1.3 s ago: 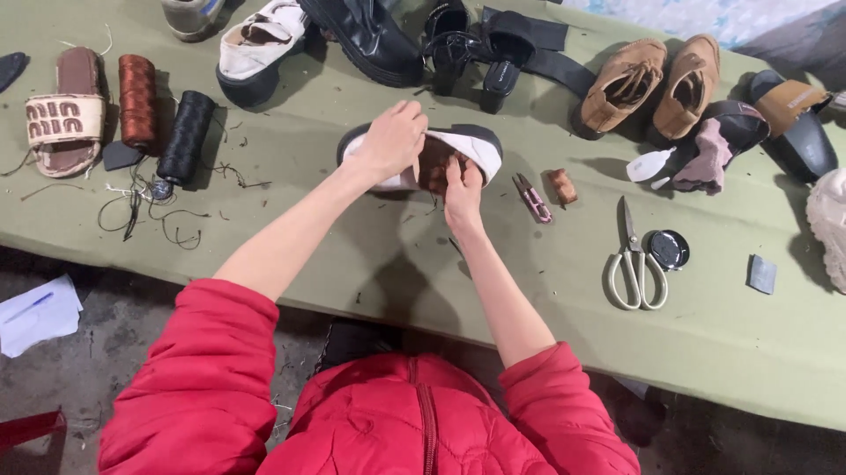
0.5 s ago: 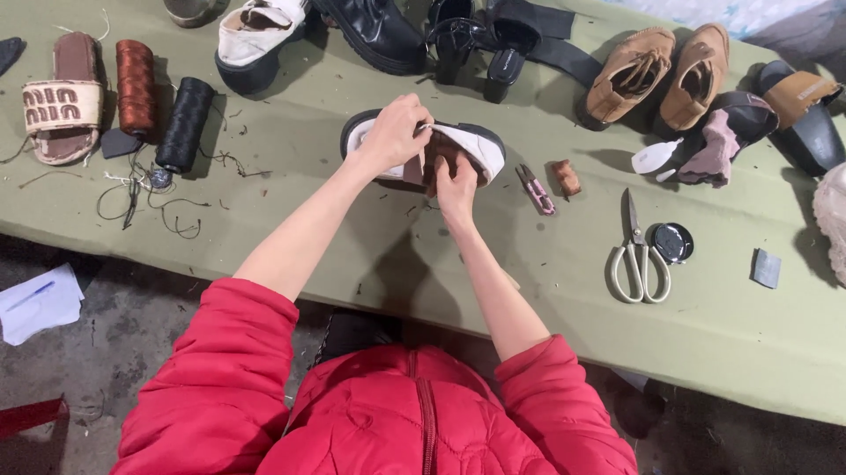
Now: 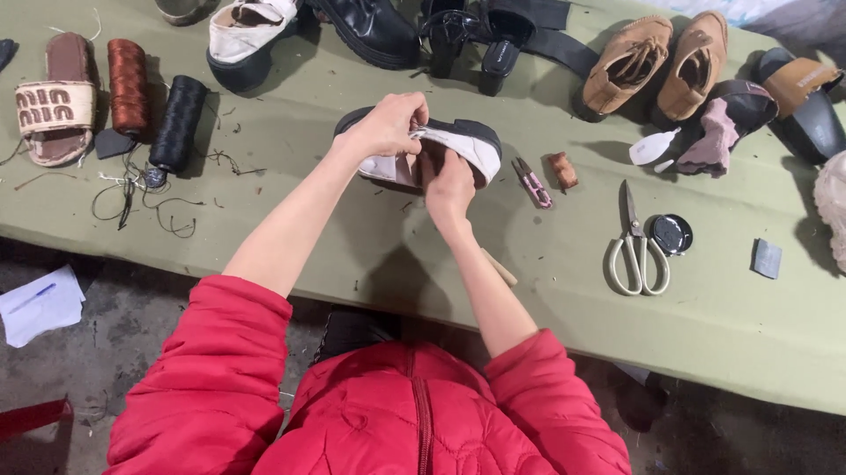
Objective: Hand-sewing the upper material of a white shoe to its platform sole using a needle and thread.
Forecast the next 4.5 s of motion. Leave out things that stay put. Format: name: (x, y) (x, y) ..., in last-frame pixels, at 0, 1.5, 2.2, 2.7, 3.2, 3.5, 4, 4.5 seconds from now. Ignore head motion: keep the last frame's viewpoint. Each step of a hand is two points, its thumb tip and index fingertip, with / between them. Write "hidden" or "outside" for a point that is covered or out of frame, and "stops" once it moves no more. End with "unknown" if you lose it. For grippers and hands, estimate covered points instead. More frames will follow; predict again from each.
needle with dark thread: hidden (420, 131) (421, 129) (420, 101) (431, 94) (426, 86) (411, 83) (419, 82)
left hand: (412, 148)/(418, 126) (415, 147)/(421, 127) (417, 137)/(422, 115) (405, 80)/(405, 96) (429, 64)/(422, 80) (428, 45)/(420, 58) (372, 41)/(371, 55) (393, 23)/(391, 31)
right hand: (424, 153)/(437, 163) (436, 151)/(434, 163) (434, 160)/(434, 156) stops

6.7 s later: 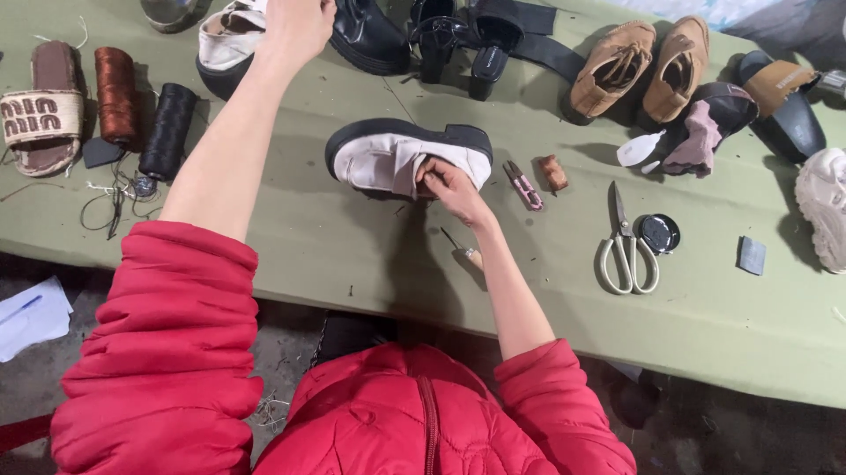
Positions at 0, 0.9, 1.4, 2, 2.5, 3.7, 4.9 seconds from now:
white loafer with black platform sole: (408, 158) (409, 169) (408, 165) (407, 150) (405, 151) (397, 145) (395, 142)
needle with dark thread: (391, 90) (386, 104) hidden hidden hidden (403, 137) (409, 133)
left hand: (322, 4)/(317, 14) (306, 24)/(315, 29) (427, 171)/(415, 142) (409, 152)/(403, 140) (407, 147)/(415, 149) (387, 139)/(394, 136) (387, 138)/(396, 132)
right hand: (425, 177)/(416, 181) (431, 192)/(418, 199) (424, 183)/(418, 186) (431, 169)/(421, 156) (430, 169)/(417, 160) (408, 147)/(414, 143) (417, 125)/(416, 141)

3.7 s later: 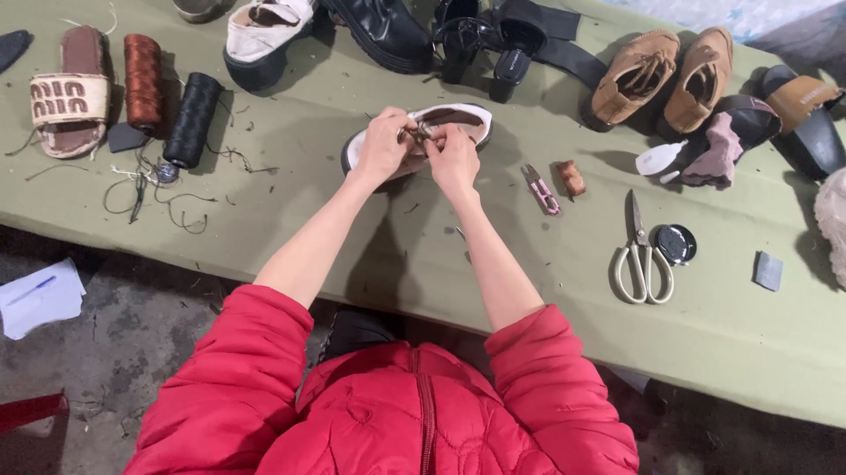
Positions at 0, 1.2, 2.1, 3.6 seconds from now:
white loafer with black platform sole: (418, 142) (416, 140) (420, 141) (433, 162)
needle with dark thread: (424, 135) (430, 131) (439, 134) (461, 176)
left hand: (408, 136)/(415, 134) (408, 135)/(417, 129) (410, 138)/(417, 123) (434, 144)/(434, 139)
right hand: (429, 145)/(435, 142) (438, 124)/(436, 140) (453, 137)/(453, 136) (486, 209)/(480, 206)

